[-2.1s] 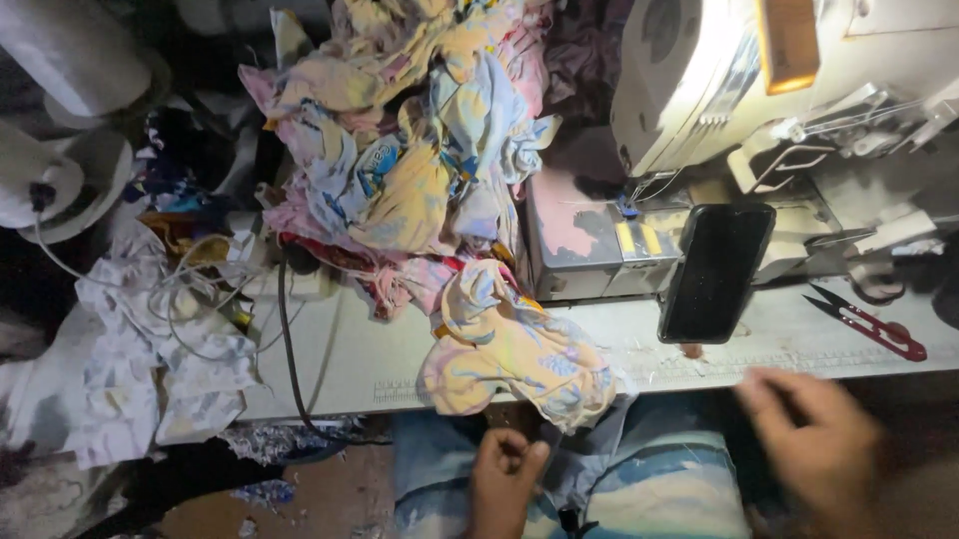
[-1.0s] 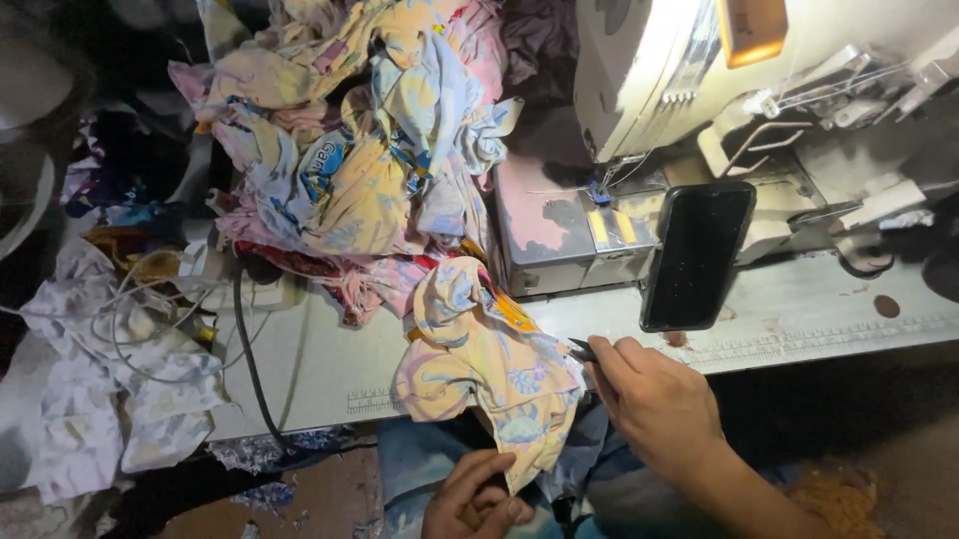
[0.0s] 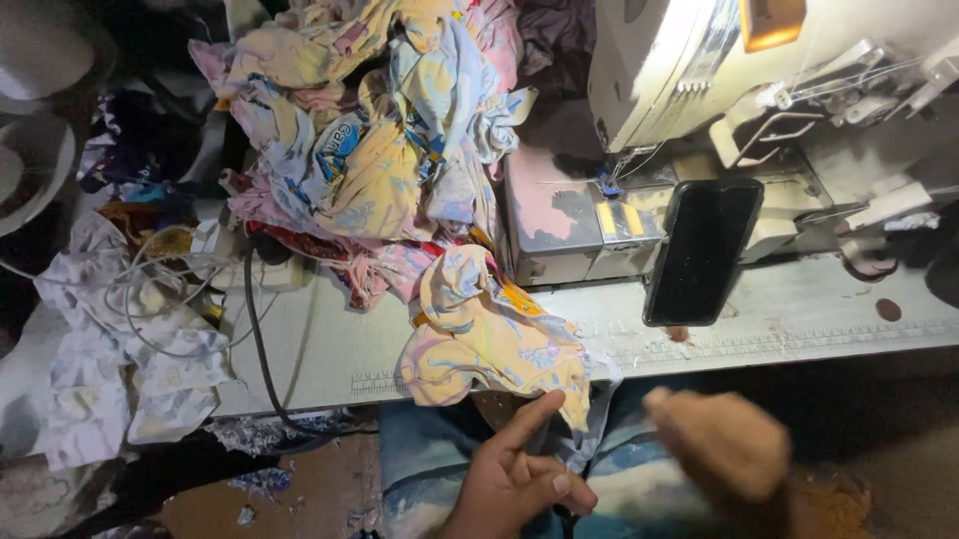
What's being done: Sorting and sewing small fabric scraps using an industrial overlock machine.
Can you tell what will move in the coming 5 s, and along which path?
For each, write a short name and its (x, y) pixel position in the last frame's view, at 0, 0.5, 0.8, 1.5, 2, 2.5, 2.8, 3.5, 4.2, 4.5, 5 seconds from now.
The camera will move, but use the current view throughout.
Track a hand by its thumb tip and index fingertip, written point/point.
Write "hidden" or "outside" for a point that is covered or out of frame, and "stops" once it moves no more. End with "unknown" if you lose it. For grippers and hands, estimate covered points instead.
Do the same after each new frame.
peach and orange printed small garment: (491, 341) (497, 340) (509, 341) (539, 364) (481, 328) (492, 319) (483, 326) (492, 342) (490, 357) (489, 361) (491, 367)
red thread snips: (760, 338) (844, 284) stops
left hand: (567, 475)/(557, 397) (599, 459)/(592, 377) (602, 466)/(599, 387) (552, 337)/(575, 310) (597, 347)/(608, 344) (578, 328)/(585, 330) (608, 373)/(618, 366) (596, 452)/(571, 443) (485, 424)/(476, 438) (504, 436)/(500, 427) (501, 442)/(508, 442)
right hand: (662, 424)/(659, 405) (705, 371)/(719, 345) (652, 409)/(641, 381) (614, 417)/(604, 401) (622, 417)/(619, 386) (653, 404)/(640, 387) (623, 431)/(636, 421) (609, 431)/(583, 438) (579, 424)/(576, 447) (581, 416)/(555, 439) (586, 435)/(561, 435)

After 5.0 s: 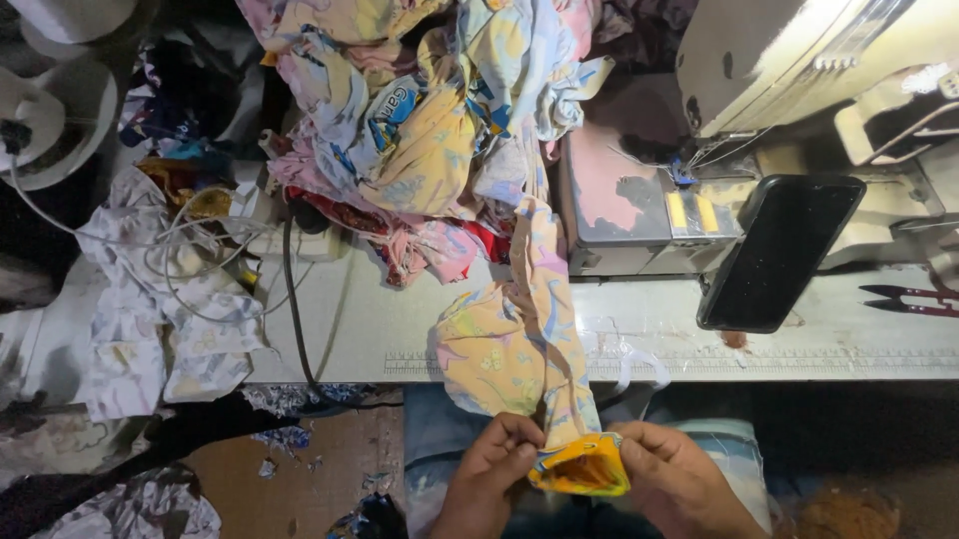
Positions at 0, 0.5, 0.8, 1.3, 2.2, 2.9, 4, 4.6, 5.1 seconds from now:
peach and orange printed small garment: (524, 359) (517, 349) (518, 347) (517, 347) (615, 262) (603, 249) (596, 233) stops
left hand: (531, 438)/(537, 438) (542, 451)/(552, 412) (536, 443)/(557, 407) (559, 450)/(575, 420) (668, 142)/(638, 161) (637, 142)/(659, 106) (636, 135)/(656, 89) (668, 145)/(655, 162) (660, 136)/(677, 122)
right hand: (622, 439)/(594, 436) (613, 481)/(600, 452) (601, 479)/(593, 436) (625, 446)/(615, 413) (675, 241)/(657, 290) (678, 266)/(652, 297) (669, 249)/(687, 202) (694, 225)/(672, 195) (690, 219)/(685, 209)

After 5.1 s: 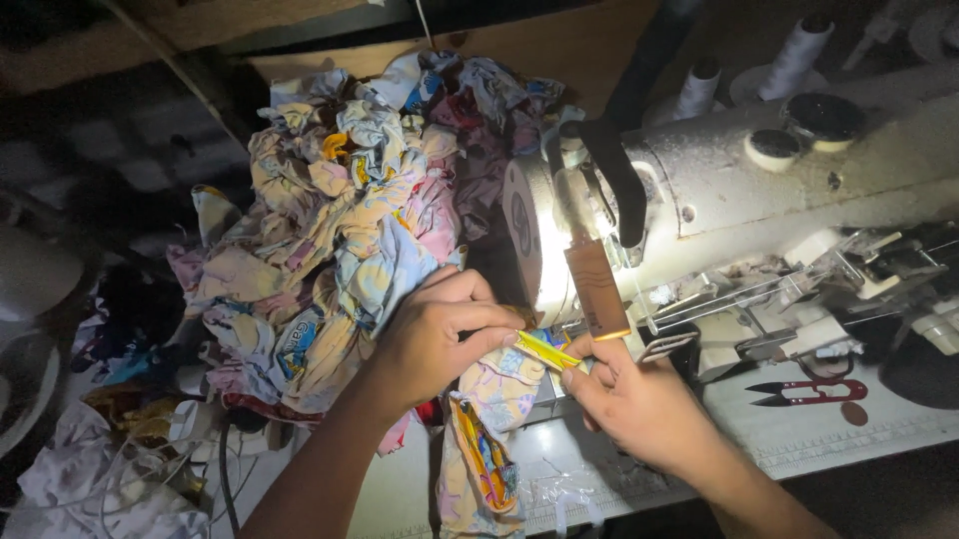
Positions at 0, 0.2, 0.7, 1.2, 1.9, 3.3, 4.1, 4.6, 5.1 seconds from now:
peach and orange printed small garment: (491, 412) (489, 432) (506, 402) (437, 387) (482, 404) (493, 399) (431, 393) (510, 414) (471, 394)
left hand: (512, 333)/(523, 320) (532, 351)/(522, 358) (460, 475)/(434, 430) (554, 405)/(571, 385) (516, 343)/(517, 346) (518, 357)/(505, 352) (552, 404)/(529, 403) (521, 367)/(515, 374) (539, 382)/(524, 386)
right hand: (568, 377)/(568, 363) (551, 377)/(544, 370) (557, 429)/(562, 449) (560, 451)/(559, 462) (554, 393)/(549, 403) (552, 426)/(546, 423) (542, 427)/(540, 430) (554, 458)/(548, 451) (558, 425)/(551, 412)

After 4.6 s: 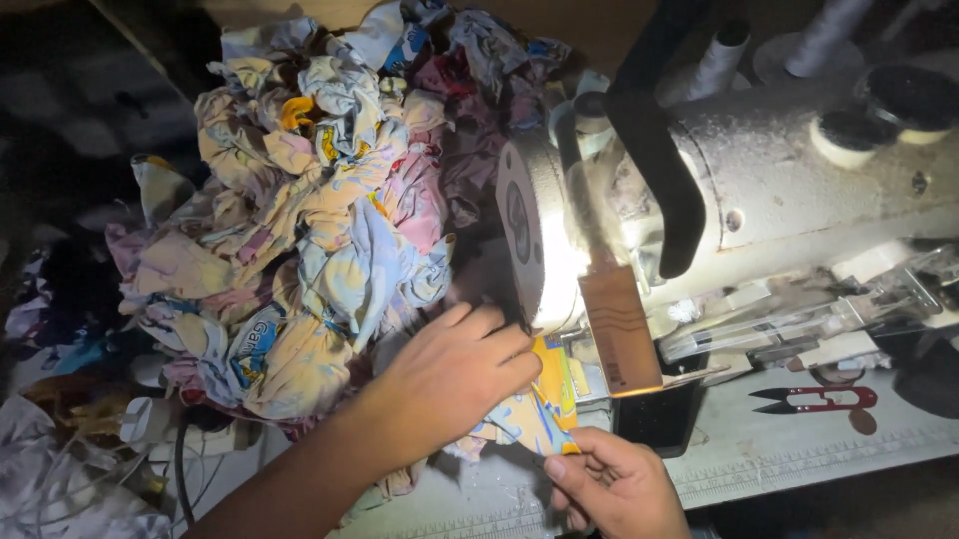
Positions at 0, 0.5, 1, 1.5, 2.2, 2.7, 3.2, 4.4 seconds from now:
peach and orange printed small garment: (502, 422) (459, 402) (458, 396) (501, 394) (495, 379) (420, 421) (468, 413) (419, 436)
red thread snips: (817, 400) (817, 400) (817, 400) (817, 400) (817, 400) (817, 400) (817, 400) (521, 403)
left hand: (516, 376)/(510, 382) (537, 396)/(520, 400) (550, 433)/(540, 437) (530, 393)/(524, 403) (560, 395)/(532, 398) (528, 323)/(517, 310) (501, 321)/(507, 319) (457, 420)/(456, 438)
right hand: (549, 467)/(542, 457) (554, 433)/(547, 418) (573, 431)/(557, 412) (566, 429)/(557, 406) (569, 418)/(564, 369) unknown

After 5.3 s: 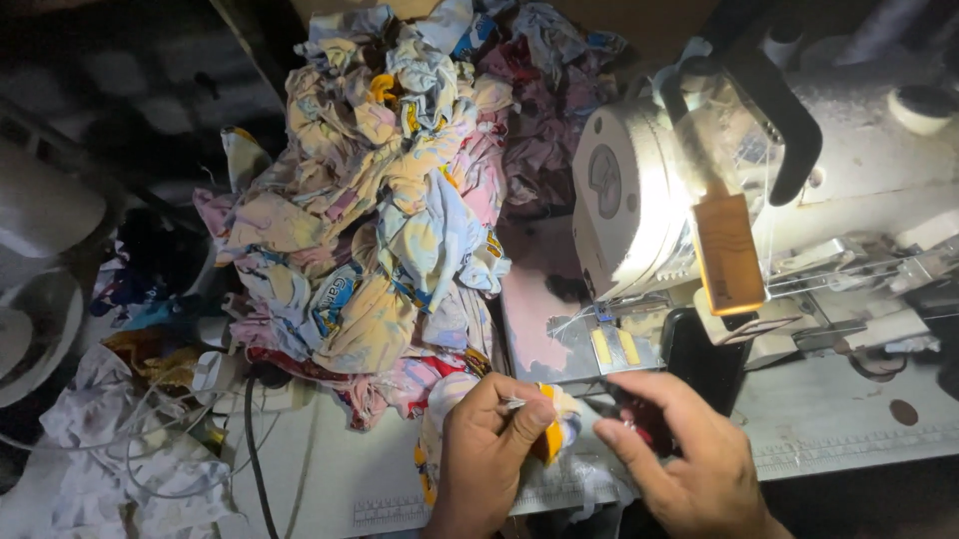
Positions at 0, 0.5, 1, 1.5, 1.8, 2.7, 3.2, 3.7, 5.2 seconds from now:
peach and orange printed small garment: (472, 419) (476, 415) (476, 418) (494, 445) (496, 455) outside outside outside (509, 505)
red thread snips: (626, 412) (606, 422) (602, 437) (852, 394) (868, 403) stops
left hand: (550, 400)/(545, 408) (576, 438)/(567, 440) (578, 453)/(570, 451) (534, 529)/outside outside outside outside outside (513, 482)/(509, 508)
right hand: (608, 427)/(614, 379) (598, 433)/(606, 408) (600, 446)/(606, 424) (818, 397)/(822, 383) (646, 403)/(725, 359) (597, 532)/(573, 521) outside outside (616, 491)/(607, 514)

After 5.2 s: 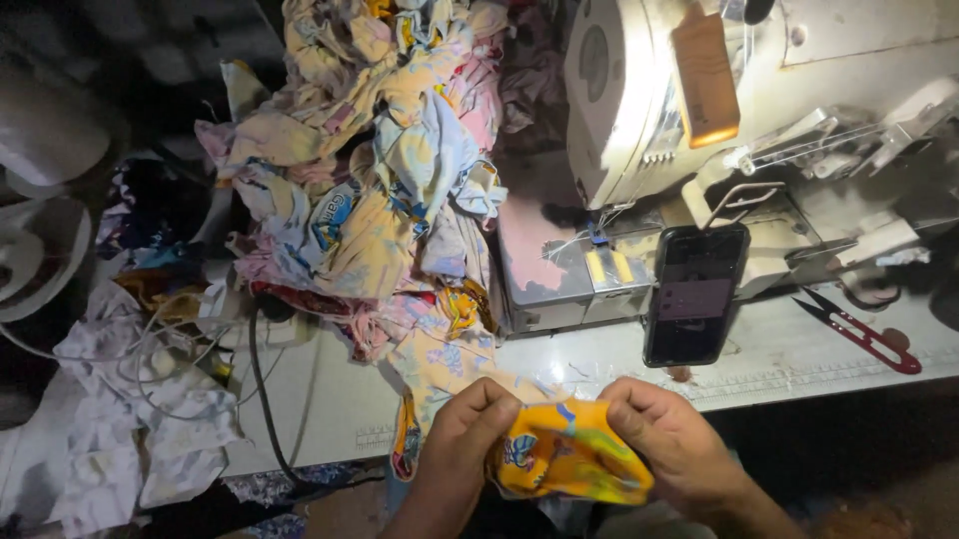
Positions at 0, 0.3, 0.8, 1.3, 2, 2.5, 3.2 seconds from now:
peach and orange printed small garment: (509, 419) (486, 405) (507, 411) (506, 426) (535, 349) (548, 331) (545, 329)
left hand: (513, 397)/(509, 422) (559, 455)/(563, 415) outside/(561, 427) (504, 499)/(539, 467) (566, 198)/(539, 217) (566, 207)/(569, 156) (567, 201)/(575, 158)
right hand: (612, 404)/(604, 429) (621, 445)/(597, 424) (609, 477)/(604, 438) (611, 499)/(596, 456) (590, 321)/(567, 344) (613, 331)/(597, 362) (609, 348)/(593, 365)

